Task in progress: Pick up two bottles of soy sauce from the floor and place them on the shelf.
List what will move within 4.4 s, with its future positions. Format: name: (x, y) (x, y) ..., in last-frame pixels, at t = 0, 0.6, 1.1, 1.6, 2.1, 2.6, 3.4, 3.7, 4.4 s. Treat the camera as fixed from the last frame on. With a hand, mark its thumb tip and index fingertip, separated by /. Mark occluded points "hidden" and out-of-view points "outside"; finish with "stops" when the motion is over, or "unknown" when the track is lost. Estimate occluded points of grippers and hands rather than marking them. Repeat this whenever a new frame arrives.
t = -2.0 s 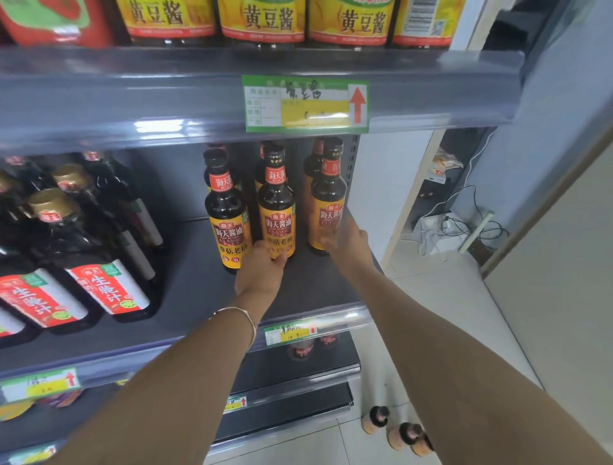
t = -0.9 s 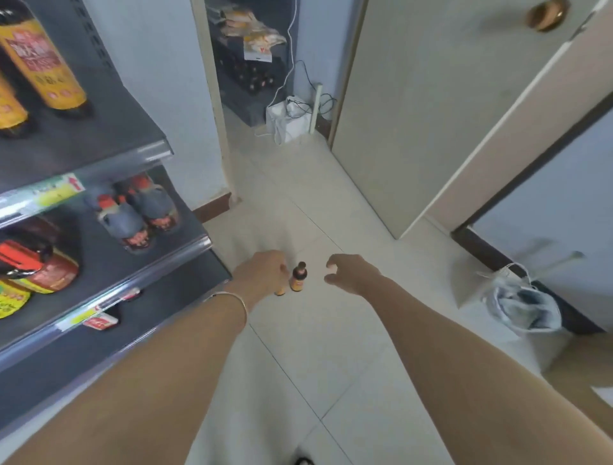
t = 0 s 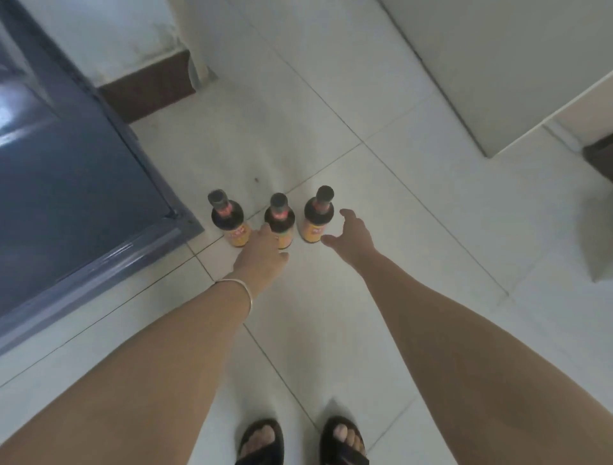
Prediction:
dark soy sauce bottle with yellow label: (280, 221) (280, 217) (293, 240) hidden hidden hidden hidden hidden hidden
dark soy sauce bottle with yellow label: (317, 215) (318, 210) (337, 225) hidden hidden hidden hidden hidden hidden
left hand: (287, 251)/(270, 226) (293, 237)/(273, 209) (312, 260)/(287, 223) unknown
right hand: (322, 237)/(342, 211) (303, 230)/(320, 206) (318, 244)/(340, 219) unknown

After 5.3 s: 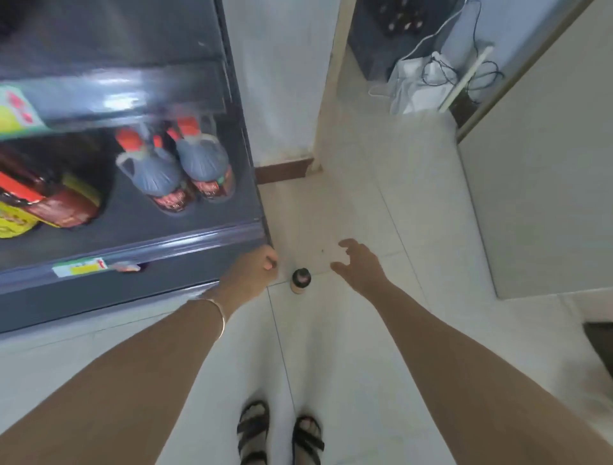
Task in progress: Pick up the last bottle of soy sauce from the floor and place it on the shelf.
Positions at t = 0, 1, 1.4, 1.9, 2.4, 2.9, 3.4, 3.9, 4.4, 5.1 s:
dark soy sauce bottle with yellow label: (300, 281) (303, 295) (305, 290) (13, 3) outside outside outside outside outside outside
left hand: (275, 269)/(275, 262) (310, 287)/(311, 275) (325, 267)/(317, 249) unknown
right hand: (332, 264)/(339, 245) (295, 298)/(302, 282) (292, 295)/(300, 263) outside outside outside outside outside outside outside

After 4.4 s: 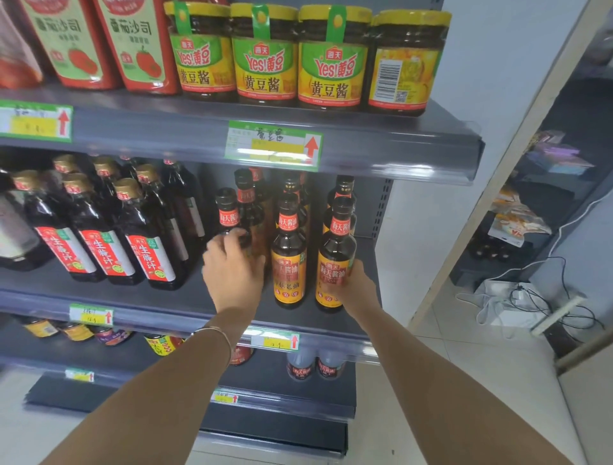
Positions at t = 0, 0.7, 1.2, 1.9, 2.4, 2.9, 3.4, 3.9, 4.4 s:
left hand: (259, 257)/(235, 232) (247, 257)/(219, 224) (252, 261)/(222, 227) (299, 253)/(280, 218) (295, 260)/(273, 224) (343, 256)/(317, 212) (340, 254)/(328, 222) (340, 260)/(317, 225) (336, 260)/(316, 226)
right hand: (317, 283)/(340, 265) (312, 284)/(337, 267) (313, 285)/(338, 269) (333, 293)/(361, 282) (358, 283)/(366, 269) (355, 258)/(361, 250) (341, 245)/(340, 236) (346, 274)/(339, 267) (315, 284)/(332, 272)

